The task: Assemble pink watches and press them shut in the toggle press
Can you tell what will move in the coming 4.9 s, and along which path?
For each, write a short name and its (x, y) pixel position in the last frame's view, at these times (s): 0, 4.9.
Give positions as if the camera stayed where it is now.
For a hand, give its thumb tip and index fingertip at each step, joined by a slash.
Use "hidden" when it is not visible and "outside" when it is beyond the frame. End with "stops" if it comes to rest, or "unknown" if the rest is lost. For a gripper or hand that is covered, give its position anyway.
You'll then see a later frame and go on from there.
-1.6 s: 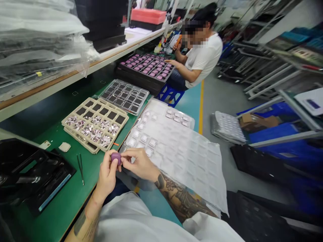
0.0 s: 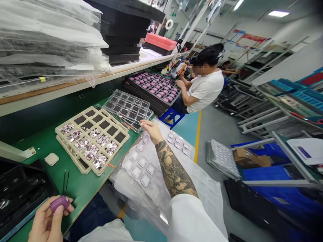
pink watch: (60, 204) outside
left hand: (63, 204)/(59, 198) outside

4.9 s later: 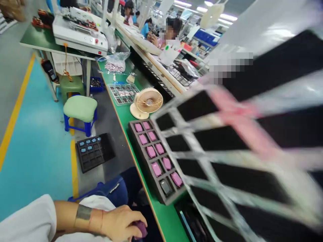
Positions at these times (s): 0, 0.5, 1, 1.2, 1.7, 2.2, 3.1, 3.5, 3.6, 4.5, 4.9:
pink watch: (140, 229) (122, 206) (108, 187) (132, 208) outside outside outside outside outside (197, 240) outside
clear plastic compartment tray: hidden (109, 88) (124, 91) stops

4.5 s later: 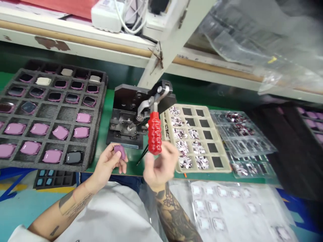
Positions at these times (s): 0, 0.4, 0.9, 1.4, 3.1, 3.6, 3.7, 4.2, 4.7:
pink watch: (120, 151) (120, 165) (121, 161) hidden hidden hidden hidden hidden hidden
pink watch: hidden hidden (126, 133) (144, 145) hidden (67, 116) stops
pink watch: (29, 107) (29, 107) (29, 107) (29, 107) hidden hidden hidden (127, 155) (122, 148)
black tweezers: (142, 155) (142, 155) (142, 155) (142, 155) (142, 155) (142, 155) (144, 157) (153, 166) (146, 156)
red-handled toggle press lever: (154, 133) (209, 144) (185, 52) (185, 52) hidden (161, 134) stops
left hand: (123, 151)/(123, 150) (126, 168)/(125, 160) (119, 165)/(126, 152) (124, 141)/(130, 135) (59, 118)/(68, 112) unknown
right hand: (146, 152)/(151, 140) (177, 146)/(166, 106) (129, 142)/(122, 133) (143, 150)/(143, 136) unknown

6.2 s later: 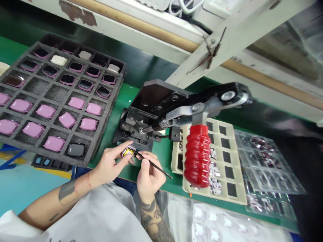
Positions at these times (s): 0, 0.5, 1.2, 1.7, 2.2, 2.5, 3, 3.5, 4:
pink watch: (128, 152) (128, 151) (128, 152) (126, 146) (130, 152) (132, 155) (136, 160) (135, 162) hidden
black tweezers: (152, 164) (150, 166) (150, 162) (158, 177) (152, 155) stops
small pink watch button: hidden hidden hidden hidden hidden hidden hidden (210, 155) (150, 167)
left hand: (130, 156)/(133, 141) (130, 156)/(132, 142) (131, 156)/(133, 143) (126, 148)/(128, 137) (125, 156)/(125, 148) (128, 158)/(129, 151) (131, 162)/(135, 159) (136, 165)/(137, 161) (140, 166)/(144, 166)
right hand: (145, 158)/(141, 156) (142, 159)/(140, 156) (147, 161)/(142, 159) (170, 169)/(162, 170) (169, 162)/(162, 153) (206, 148)/(202, 149) (218, 151)/(211, 149) (213, 158)/(206, 157) (155, 168)/(151, 167)

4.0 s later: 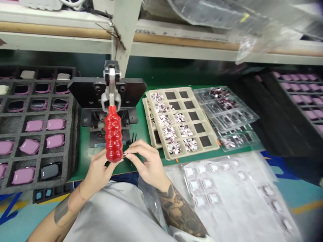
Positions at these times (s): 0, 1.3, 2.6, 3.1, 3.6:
pink watch: hidden (132, 167) (110, 150) (105, 150) (103, 162)
red-handled toggle press lever: (114, 136) (114, 136) (114, 136) (130, 125) outside
left hand: (121, 157)/(124, 155) (135, 169)/(127, 159) (106, 151)/(111, 143) (103, 152)/(107, 139) (106, 168)/(105, 158)
right hand: (128, 154)/(124, 155) (214, 189)/(213, 185) (115, 150)/(111, 146) (127, 151)/(144, 122) (144, 147)/(150, 113)

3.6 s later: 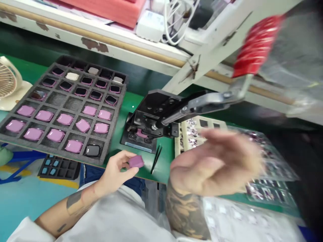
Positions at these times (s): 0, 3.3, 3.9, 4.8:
pink watch: (38, 95) hidden (148, 158) (143, 150)
black tweezers: (156, 159) (178, 168) (170, 169) (220, 171)
right hand: (215, 161)/(230, 137) (171, 167)/(170, 164) (161, 165)/(161, 163) (202, 166)/(199, 164)

